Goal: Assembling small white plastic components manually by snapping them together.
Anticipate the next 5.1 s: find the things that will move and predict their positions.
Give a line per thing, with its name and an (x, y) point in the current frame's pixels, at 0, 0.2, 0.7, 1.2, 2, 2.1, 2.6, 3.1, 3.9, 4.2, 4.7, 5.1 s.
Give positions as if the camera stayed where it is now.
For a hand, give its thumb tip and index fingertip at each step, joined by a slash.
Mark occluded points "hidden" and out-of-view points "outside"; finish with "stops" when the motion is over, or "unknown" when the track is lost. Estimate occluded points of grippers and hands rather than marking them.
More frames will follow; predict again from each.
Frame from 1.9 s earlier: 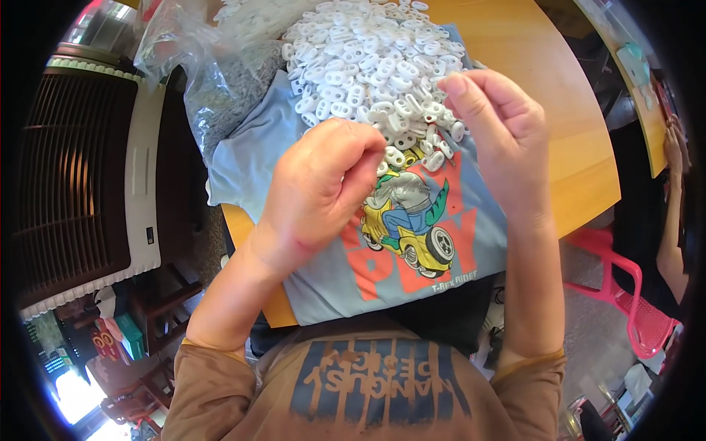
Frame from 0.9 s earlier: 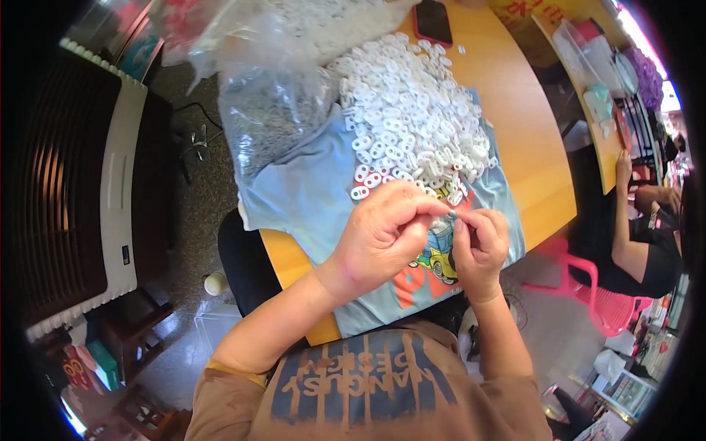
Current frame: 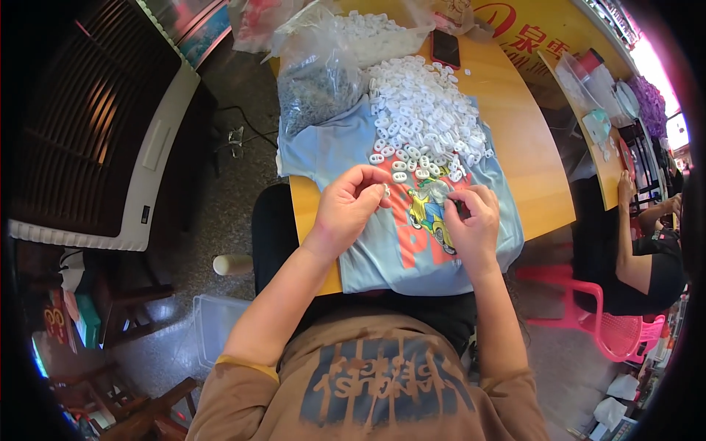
white plastic cord-lock insert: (386, 191) (386, 191) (387, 190) (408, 173) (444, 126) (445, 129) (441, 133) (446, 133) (443, 131) (442, 136) (439, 128) (440, 125)
small metal spring: hidden hidden hidden (463, 167) (458, 129) (454, 131) (448, 133) (453, 133) (448, 137) (447, 135) (445, 133) (447, 129)
left hand: (382, 187)/(388, 179) (384, 187)/(390, 178) (384, 186)/(390, 178) (401, 169)/(406, 162) (438, 127)/(430, 111) (439, 130)/(431, 113) (437, 140)/(432, 120) (443, 140)/(444, 128) (435, 137)/(441, 123) (426, 141)/(437, 130) (434, 132)/(438, 123) (434, 127)/(436, 120)
right hand: (453, 204)/(457, 200) (453, 200)/(457, 198) (454, 196)/(457, 195) (470, 166)/(472, 164) (461, 135)/(470, 115) (458, 138)/(468, 117) (453, 140)/(458, 124) (453, 141)/(465, 124) (451, 147)/(460, 131) (449, 143)/(459, 132) (448, 139)/(455, 125) (447, 136)/(450, 128)

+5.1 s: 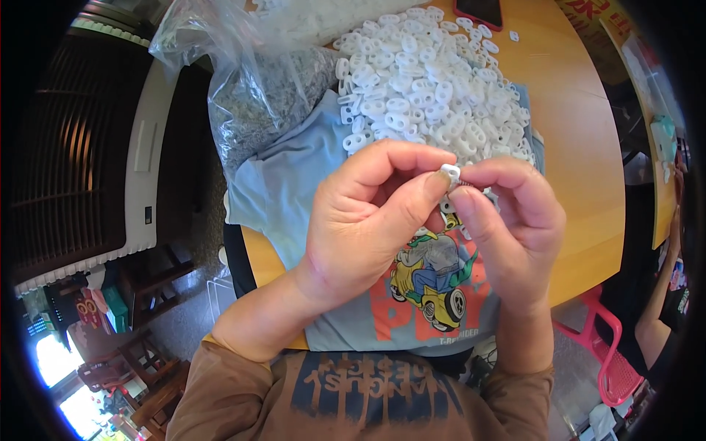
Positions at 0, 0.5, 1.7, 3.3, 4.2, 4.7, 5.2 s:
white plastic cord-lock insert: (450, 174) (448, 167) (425, 150) (438, 179) (446, 183) (451, 186) (454, 187)
left hand: (435, 181)/(445, 158) (434, 169)/(442, 150) (414, 157)/(424, 138) (424, 188)/(435, 167) (426, 188)/(434, 169) (437, 197)/(448, 162) (438, 197)/(450, 155)
right hand: (461, 193)/(471, 177) (461, 190)/(467, 178) (438, 223)/(433, 206) (490, 193)/(477, 160) (470, 197)/(477, 168) (485, 191)/(488, 162) (478, 199)/(475, 153)

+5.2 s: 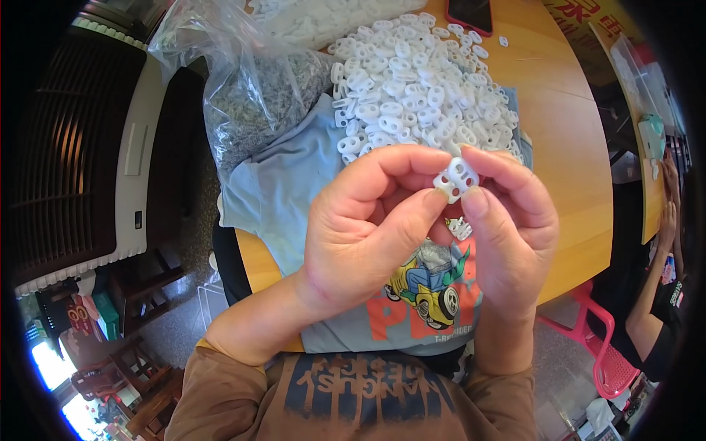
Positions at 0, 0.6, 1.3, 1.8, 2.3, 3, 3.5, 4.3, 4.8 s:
white plastic cord-lock insert: (448, 185) (449, 186) (461, 197) (459, 200) (456, 202) (463, 210) (465, 222) (469, 244) hidden
white oval cord-lock shell: (463, 174) (458, 173) (466, 181) (461, 186) (459, 189) (464, 198) (466, 212) (468, 234) (464, 221)
left hand: (433, 195)/(444, 155) (431, 196)/(446, 145) (441, 211)/(454, 154) (443, 218)/(453, 163) (439, 215)/(448, 167) (444, 227)/(451, 179) (445, 242)/(449, 200) (446, 259)/(452, 216) (442, 241)/(447, 206)
right hand: (471, 197)/(468, 153) (455, 200)/(461, 152) (467, 210)/(467, 144) (465, 215)/(462, 147) (466, 213)/(459, 155) (481, 222)/(461, 160) (486, 236)/(461, 180) (505, 264)/(461, 202) (485, 239)/(468, 179)

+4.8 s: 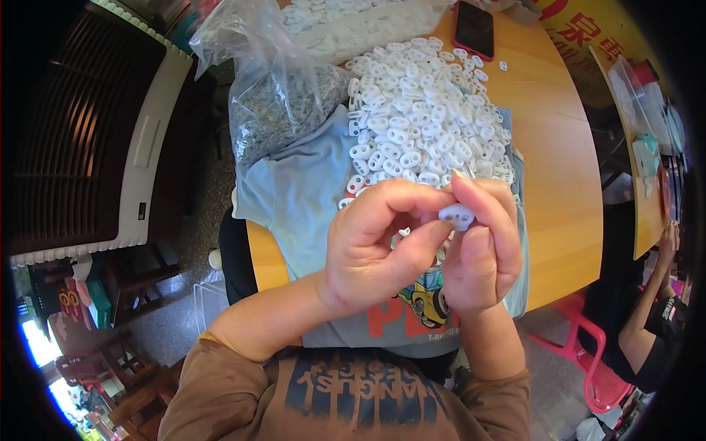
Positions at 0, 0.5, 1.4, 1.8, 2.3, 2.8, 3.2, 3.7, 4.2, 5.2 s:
white oval cord-lock shell: (457, 216) (448, 220) (455, 190) (459, 176) hidden hidden hidden hidden hidden hidden
left hand: (438, 235)/(443, 204) (421, 219)/(431, 201) (433, 208)/(445, 175) (450, 183)/(451, 171) outside (396, 185)/(405, 172) (379, 247)/(399, 234) (391, 240)/(404, 224) (396, 235)/(401, 225) (441, 238)/(448, 228)
right hand: (474, 231)/(460, 180) (437, 238)/(454, 193) (462, 213)/(464, 170) (469, 188)/(461, 161) (575, 172)/(548, 157) (580, 175)/(559, 155) (571, 175)/(548, 153) (557, 167)/(529, 145) (497, 174)/(475, 168) unknown

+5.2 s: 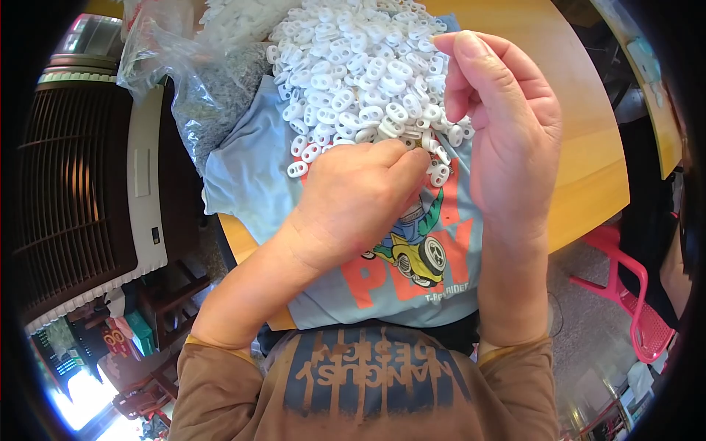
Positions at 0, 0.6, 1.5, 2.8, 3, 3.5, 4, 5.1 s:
white plastic cord-lock insert: hidden (452, 149) (490, 152) (491, 149) (493, 147) (487, 152) (439, 163) hidden
small metal spring: hidden hidden hidden hidden hidden (442, 167) (402, 196) (392, 164)
left hand: (413, 179)/(417, 165) (434, 154)/(435, 149) (438, 186)/(446, 174) (447, 181)/(439, 165) (449, 186)/(443, 168) (423, 185)/(425, 175) (380, 212)/(387, 178) (385, 180)/(384, 150)

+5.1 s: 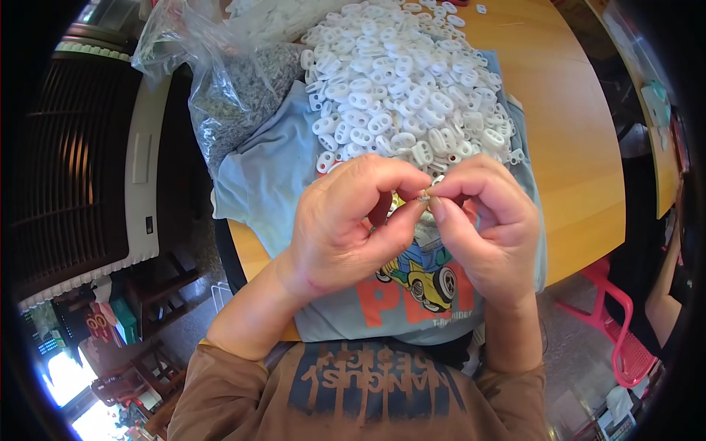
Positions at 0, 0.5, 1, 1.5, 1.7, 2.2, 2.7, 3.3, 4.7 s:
white plastic cord-lock insert: hidden hidden hidden hidden hidden (452, 216) (446, 211) (438, 211) (437, 203)
small metal spring: (424, 197) (427, 201) (418, 216) (433, 211) (433, 218) (426, 205) (433, 207) (427, 207) (422, 204)
left hand: (414, 212)/(421, 184) (407, 208)/(415, 193) (407, 220)/(416, 209) (416, 221)/(426, 205) (417, 225)/(426, 209) (409, 215)/(415, 198) (416, 222)/(426, 208) (411, 213)/(421, 199) (413, 212)/(423, 199)
right hand: (441, 201)/(441, 194) (438, 202)/(442, 198) (449, 200)/(453, 198) (443, 215)/(446, 210) (442, 219)/(442, 212) (466, 228)/(453, 194) (456, 219)/(446, 192) (445, 223)/(443, 199) (438, 218)/(441, 205)

